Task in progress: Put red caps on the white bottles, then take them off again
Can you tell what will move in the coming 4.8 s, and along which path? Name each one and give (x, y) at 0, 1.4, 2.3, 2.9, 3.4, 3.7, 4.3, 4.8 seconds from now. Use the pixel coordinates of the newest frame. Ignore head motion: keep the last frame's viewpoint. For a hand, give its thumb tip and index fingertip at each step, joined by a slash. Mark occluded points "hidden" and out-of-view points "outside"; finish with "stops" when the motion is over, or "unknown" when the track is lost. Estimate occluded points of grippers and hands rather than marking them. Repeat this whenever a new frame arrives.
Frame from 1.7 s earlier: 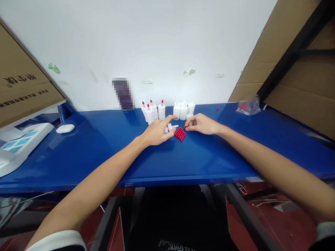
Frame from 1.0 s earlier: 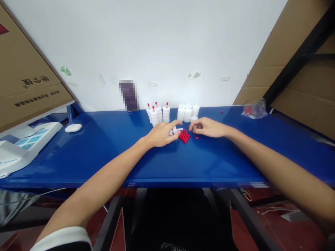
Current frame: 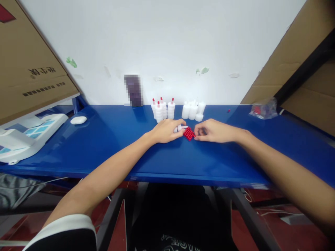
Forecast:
left hand: (185, 130)/(186, 126) (188, 124)/(185, 129) stops
right hand: (195, 139)/(199, 140) (195, 130)/(195, 131) (202, 137)/(203, 138) (198, 129)/(192, 129) (195, 130)/(191, 130) stops

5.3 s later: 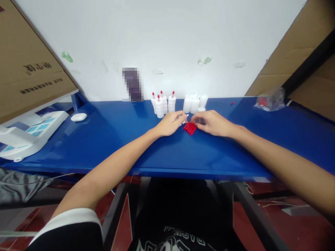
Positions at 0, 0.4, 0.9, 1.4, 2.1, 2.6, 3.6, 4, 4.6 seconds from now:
right hand: (197, 125)/(190, 124) (196, 124)/(190, 124) (198, 124)/(191, 123) (196, 124)/(190, 123) (196, 124)/(190, 123) (191, 119)/(191, 122) (208, 103)/(207, 103) (207, 103)/(206, 102) (188, 119)/(193, 123)

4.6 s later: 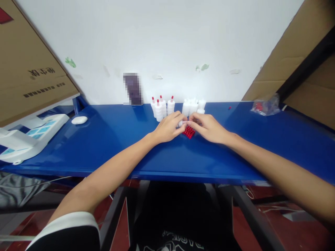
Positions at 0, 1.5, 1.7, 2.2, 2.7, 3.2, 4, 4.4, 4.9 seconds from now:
white squeeze bottle: (181, 124) (179, 119) (171, 117) (175, 125) (175, 125) (176, 126) (180, 125) (174, 121) (176, 123)
small red cap: (187, 123) hidden hidden (197, 127) hidden hidden hidden (183, 116) (183, 119)
left hand: (186, 124)/(186, 124) (183, 119)/(187, 120) (177, 117)/(179, 116) (183, 125)/(179, 129) (183, 125)/(179, 129) (183, 126)/(180, 129) (189, 129)/(192, 116) (181, 121)/(183, 117) (182, 121)/(183, 123)
right hand: (187, 122)/(192, 127) (191, 114)/(198, 125) (197, 117)/(207, 125) (197, 129)/(199, 130) (198, 131)/(196, 131) (196, 130)/(197, 131) (187, 125)/(186, 126) (209, 105)/(208, 108) (206, 104)/(205, 105)

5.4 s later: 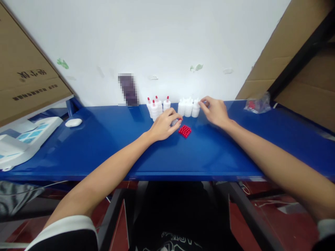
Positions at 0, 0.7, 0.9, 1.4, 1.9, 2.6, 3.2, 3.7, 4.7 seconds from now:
white squeeze bottle: (196, 110) (189, 115) (189, 118) (198, 111) (195, 109) stops
white squeeze bottle: (155, 112) (155, 112) (155, 112) (155, 112) (155, 112) (155, 112) (155, 112) (155, 112) (160, 119)
small red cap: (153, 101) (153, 101) (153, 101) (153, 101) (153, 101) (153, 101) (153, 101) (153, 101) (161, 106)
left hand: (181, 121)/(182, 122) (182, 119)/(186, 116) (182, 118)/(183, 117) (176, 118)/(176, 124) (183, 123)/(174, 132) (185, 126)/(183, 126) (185, 123)/(180, 124) (182, 119)/(175, 117) (164, 111)/(160, 111)
right hand: (200, 104)/(199, 104) (188, 117)/(184, 113) (185, 122)/(184, 118) (195, 114)/(190, 112) (203, 98)/(199, 98) (200, 101)/(197, 97) (184, 122)/(187, 126) (190, 115)/(191, 123) (196, 116)/(202, 125)

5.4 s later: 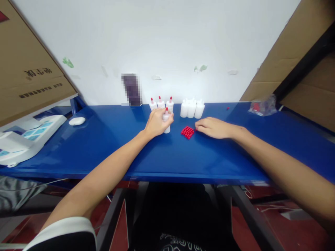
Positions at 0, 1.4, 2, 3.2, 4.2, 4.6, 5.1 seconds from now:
white squeeze bottle: (166, 123) (179, 128) (170, 121) (174, 128) stops
small red cap: (167, 109) (189, 121) hidden hidden hidden hidden hidden
left hand: (172, 115)/(168, 118) (185, 130)/(185, 126) (178, 121)/(179, 118) (179, 130)/(180, 126) stops
right hand: (196, 129)/(202, 133) (186, 127)/(192, 129) (194, 119)/(205, 125) (197, 133)/(206, 135) (197, 135)/(203, 135) (200, 135)/(203, 135) (196, 134)/(193, 135)

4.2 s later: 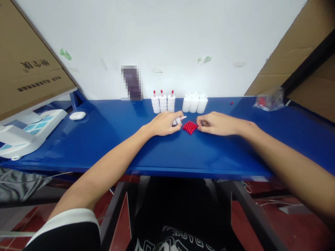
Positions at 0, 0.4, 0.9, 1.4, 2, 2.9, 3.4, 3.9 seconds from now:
left hand: (180, 125)/(182, 121) (180, 125)/(182, 121) (181, 125)/(182, 121) (191, 134)/(187, 119) (185, 131)/(184, 119) (188, 131)/(184, 118) (186, 124)/(184, 120) (188, 125)/(187, 120)
right hand: (199, 130)/(205, 130) (202, 130)/(205, 130) (199, 129)/(195, 130) (197, 137)/(195, 137) (194, 136)/(193, 137) (194, 136)/(196, 135) (190, 125)/(192, 128) (189, 120)/(191, 123)

